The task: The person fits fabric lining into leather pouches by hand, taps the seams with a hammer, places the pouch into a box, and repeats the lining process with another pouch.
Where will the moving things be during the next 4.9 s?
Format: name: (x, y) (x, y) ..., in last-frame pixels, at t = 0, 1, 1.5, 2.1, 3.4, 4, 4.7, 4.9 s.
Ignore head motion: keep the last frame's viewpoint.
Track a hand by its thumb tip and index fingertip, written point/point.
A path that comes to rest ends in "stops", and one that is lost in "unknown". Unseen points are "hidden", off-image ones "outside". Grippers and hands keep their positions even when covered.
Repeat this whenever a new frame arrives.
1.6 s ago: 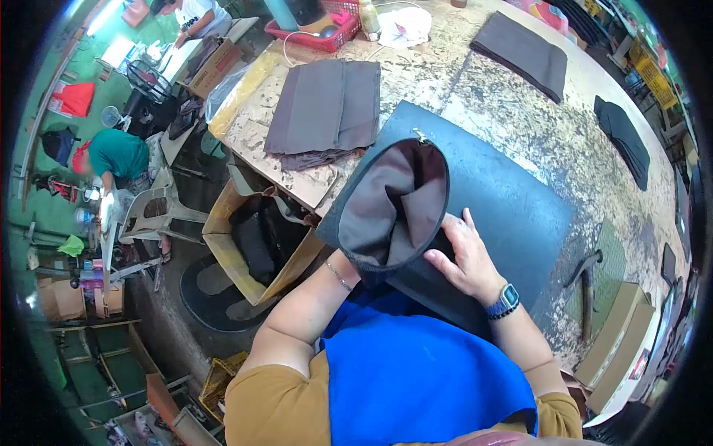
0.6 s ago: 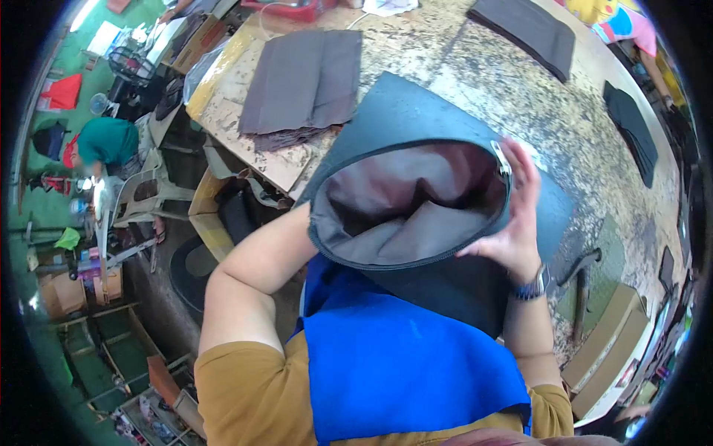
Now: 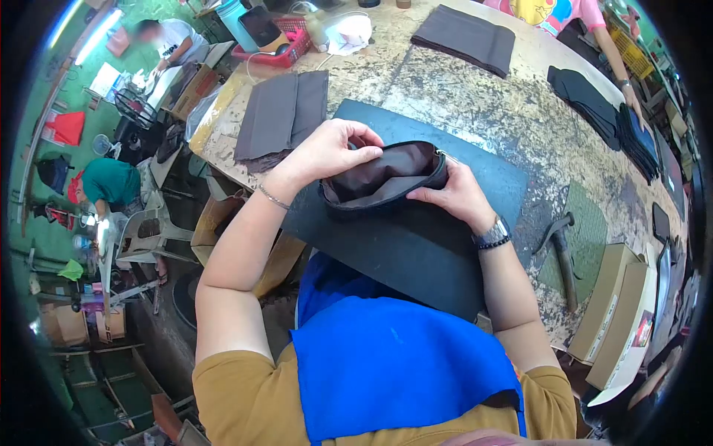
black woven pouch with brown lining: (383, 178) (379, 182) (380, 182) (381, 184) (381, 180) (393, 214) (356, 238) (362, 227)
left hand: (377, 154)/(379, 149) (376, 148)/(379, 147) (385, 155)/(385, 152) (399, 139)/(397, 145) (371, 161)/(367, 156) (380, 160)/(380, 165) (345, 214)/(352, 207) (354, 194)/(358, 198)
right hand: (409, 196)/(413, 161) (409, 203)/(412, 167) (409, 203)/(414, 166) (409, 204)/(414, 168) (409, 203)/(412, 168) (451, 194)/(444, 148) (391, 249)/(401, 201) (407, 227)/(414, 189)

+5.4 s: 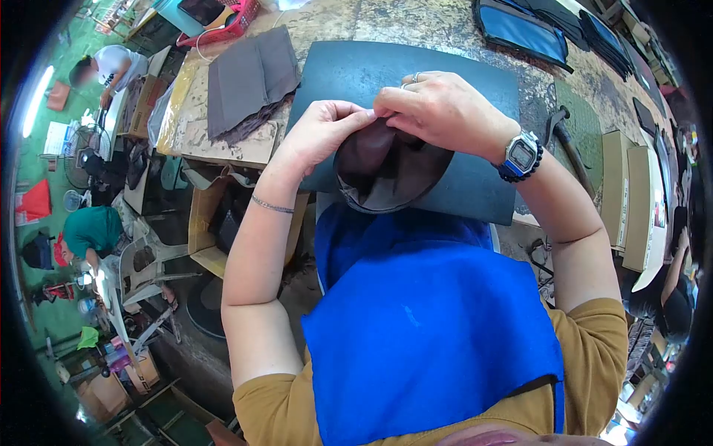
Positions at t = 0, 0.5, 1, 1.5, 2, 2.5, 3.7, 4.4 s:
black woven pouch with brown lining: (391, 162) (399, 168) (399, 162) (404, 148) (407, 152) (412, 155) (411, 150) (398, 146)
left hand: (373, 115)/(376, 120) (380, 116)/(378, 120) (368, 108)/(364, 110) (372, 123)/(362, 122) (374, 132)/(365, 130) (379, 134)/(370, 132) (367, 141)/(356, 134) (351, 117)/(348, 120)
right hand: (394, 122)/(391, 108) (397, 123)/(391, 115) (413, 120)/(406, 109) (411, 104)/(397, 80) (420, 102)/(419, 98) (415, 114)/(412, 109) (397, 121)/(395, 116) (432, 112)/(440, 109)

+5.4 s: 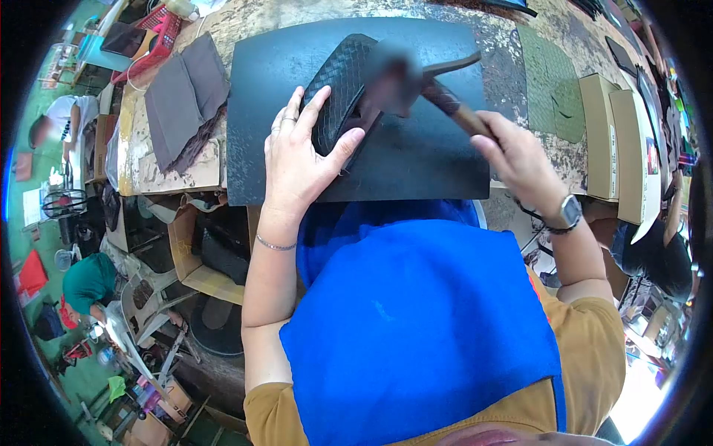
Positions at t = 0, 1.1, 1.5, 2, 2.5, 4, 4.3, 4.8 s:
black woven pouch with brown lining: (348, 98) (346, 98) (348, 100) (352, 99) (350, 94) (300, 156) (320, 143) (332, 144)
claw hammer: (448, 103) (418, 132) (414, 143) (437, 107) (447, 98) (542, 105) stops
left hand: (362, 135)/(324, 90) (356, 134)/(322, 91) (341, 125)/(321, 94) (336, 122)/(321, 94) (344, 140)/(315, 95) (317, 193)/(258, 161) (321, 191)/(290, 164) (311, 196)/(307, 168)
right hand: (476, 140)/(477, 121) (445, 159)/(433, 121) (434, 173)/(420, 129) (456, 138)/(446, 99) (473, 132)/(465, 94) (319, 204)/(308, 184) (324, 194)/(321, 186) (347, 193)/(358, 184)

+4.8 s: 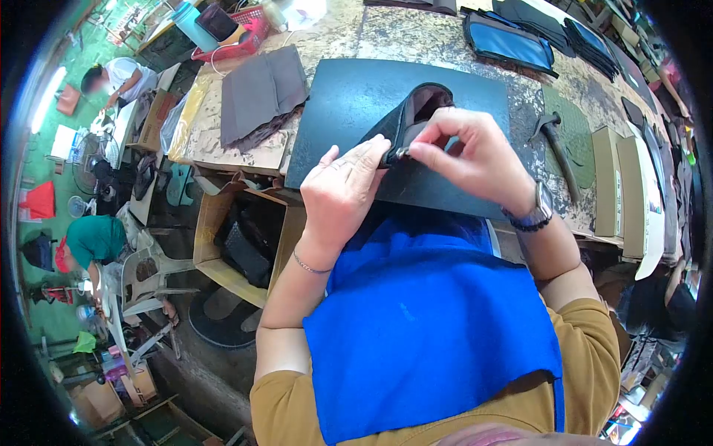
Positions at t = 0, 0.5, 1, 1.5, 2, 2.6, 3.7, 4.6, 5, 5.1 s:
black woven pouch with brown lining: (408, 125) (374, 154) (184, 199) (213, 227) hidden hidden hidden hidden hidden hidden
black embossed pouch with blue reverse side: (509, 46) (509, 46) (509, 46) (509, 46) (502, 35) (471, 24) (381, 110) (375, 125) stops
stack of blue pouches: hidden hidden hidden hidden hidden hidden (469, 45) (516, 47) (509, 55) (509, 55)
flat black leather pouch: hidden hidden hidden hidden hidden (497, 25) (497, 25) (425, 34) (471, 8) (474, 13)
flat brown leather pouch: hidden hidden hidden hidden hidden hidden hidden (388, 49) (412, 34) (427, 31)
left hand: (378, 167)/(386, 138) (331, 137)/(327, 123) (150, 235)/(149, 230) (193, 235)/(187, 233) (257, 250)/(244, 240) (286, 188)/(273, 171) (389, 167)/(370, 137) (394, 41)/(387, 36) (373, 35)/(364, 25) (363, 32)/(352, 24)
right hand: (415, 154)/(421, 154) (396, 119)/(405, 117) (424, 114)/(420, 97) (434, 119)/(432, 113) (484, 61)/(500, 39) (454, 62)/(443, 39) (385, 92)/(376, 70) (460, 44)/(468, 52) (491, 15)/(493, 8) (489, 34)/(491, 29)

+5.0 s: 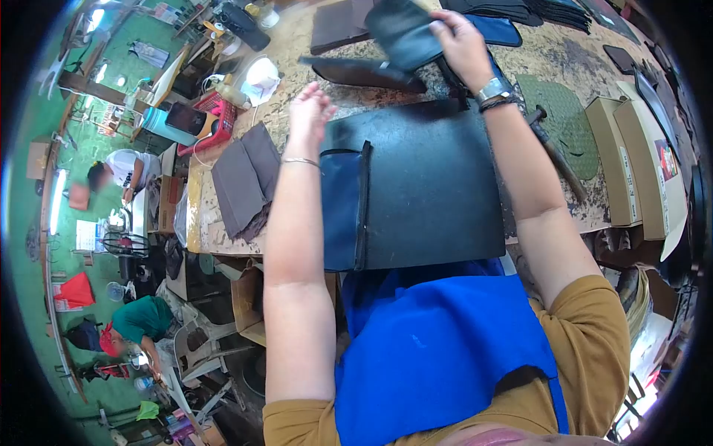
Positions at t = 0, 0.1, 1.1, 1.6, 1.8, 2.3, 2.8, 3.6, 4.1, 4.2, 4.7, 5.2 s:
black embossed pouch with blue reverse side: (342, 209) (342, 209) (342, 209) (331, 205) (324, 206) (322, 218) (297, 218) (282, 221) (330, 192) (316, 211) (313, 217) (321, 213)
flat black leather pouch: (403, 32) (413, 30) (547, 73) stops
flat brown leather pouch: (365, 74) (377, 66) (321, 86) stops
left hand: (323, 96)/(313, 86) (311, 100)/(300, 92) (349, 126)/(322, 104) (358, 236)/(340, 229) (346, 236)/(335, 230) (348, 261)/(331, 233) (318, 249)/(294, 230) (294, 247)/(277, 226) (342, 246)/(294, 215) (338, 244)/(305, 215) (311, 251)/(299, 239) (326, 230)/(315, 238)
right hand: (429, 28)/(430, 17) (439, 45)/(441, 37) (563, 86)/(573, 66) (380, 195)/(385, 187) (365, 231)/(362, 215) (348, 254)/(342, 230) (339, 231)/(325, 226) (335, 232)/(322, 207) (330, 226)/(324, 212) (329, 229)/(325, 216) (349, 219)/(346, 210) (346, 211)/(346, 204)

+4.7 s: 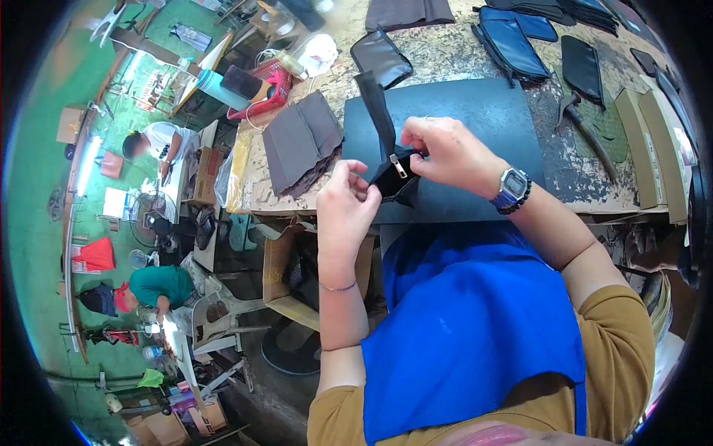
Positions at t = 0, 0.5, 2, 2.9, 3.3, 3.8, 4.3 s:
black embossed pouch with blue reverse side: (385, 145) (391, 144) (404, 151) (418, 180) (424, 187) (420, 197) (424, 204)
left hand: (374, 186)/(364, 173) (391, 167)/(380, 174) (381, 144)/(368, 145) (413, 166)/(397, 151) (404, 181)/(416, 166) (416, 188)/(413, 174) (413, 199)/(414, 180)
right hand: (416, 154)/(414, 144) (413, 148)/(414, 141) (402, 127)/(384, 94) (406, 128)/(402, 136) (401, 128)/(403, 145) (401, 146)/(402, 154) (403, 134)/(399, 153)

